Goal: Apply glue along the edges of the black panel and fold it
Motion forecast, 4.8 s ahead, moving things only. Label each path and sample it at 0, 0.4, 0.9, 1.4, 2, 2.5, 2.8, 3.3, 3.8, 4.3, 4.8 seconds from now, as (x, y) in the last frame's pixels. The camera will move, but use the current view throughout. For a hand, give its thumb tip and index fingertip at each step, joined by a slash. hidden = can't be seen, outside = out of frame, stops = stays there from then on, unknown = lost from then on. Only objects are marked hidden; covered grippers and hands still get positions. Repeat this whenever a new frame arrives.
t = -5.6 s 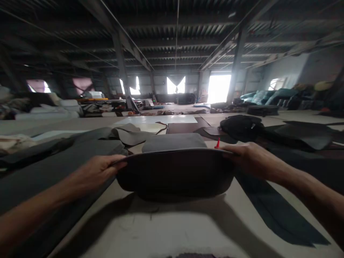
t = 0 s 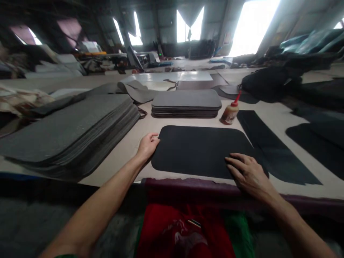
glue bottle with red nozzle: (231, 113) (231, 113) (231, 113) (231, 113) (225, 111) (220, 111) (204, 129) (186, 144) (173, 152) (169, 149) (172, 138)
left hand: (161, 141)/(159, 136) (160, 142)/(157, 135) (160, 141)/(155, 135) (175, 148)/(173, 140) (195, 170)/(196, 158) (197, 170)/(198, 159) (203, 173)/(199, 162) (191, 184)/(187, 172) (192, 180)/(187, 173) stops
right hand: (230, 165)/(226, 159) (230, 166)/(224, 161) (227, 164)/(222, 160) (234, 153)/(228, 153) unknown

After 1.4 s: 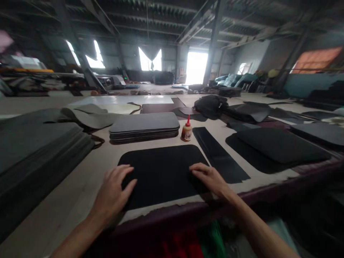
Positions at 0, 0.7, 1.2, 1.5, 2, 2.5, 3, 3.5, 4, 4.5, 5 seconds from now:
glue bottle with red nozzle: (187, 131) (182, 132) (176, 133) (161, 154) (143, 174) (129, 187) (122, 187) (127, 171) (133, 154) (138, 146) (171, 141)
left hand: (135, 179)/(134, 171) (162, 198)/(162, 184) (163, 198)/(162, 184) (167, 201)/(164, 188) (155, 220)/(151, 206) (156, 214)/(151, 206) (154, 213)/(151, 205) (154, 214)/(152, 204) (154, 214)/(152, 203) (152, 214)/(152, 204) (150, 212)/(152, 201)

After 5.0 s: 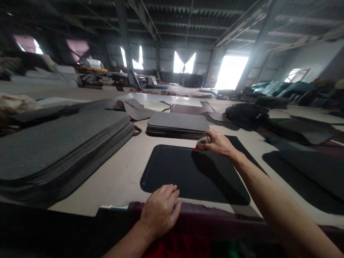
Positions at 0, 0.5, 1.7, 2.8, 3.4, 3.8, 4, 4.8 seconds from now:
glue bottle with red nozzle: (204, 143) (239, 149) (274, 186) (252, 199) (190, 179) (171, 175) (167, 174) (213, 148)
left hand: (179, 201)/(181, 193) (179, 199)/(181, 191) (181, 200)/(181, 191) (173, 197)/(177, 191) (133, 180)/(140, 173) (133, 182)/(141, 174) (133, 180)/(140, 173) (133, 180)/(138, 171)
right hand: (203, 145)/(204, 139) (235, 150)/(240, 145) (269, 189)/(275, 180) (251, 203)/(251, 189) (189, 185)/(191, 172) (169, 180)/(172, 168) (165, 177)/(168, 166) (219, 149)/(210, 147)

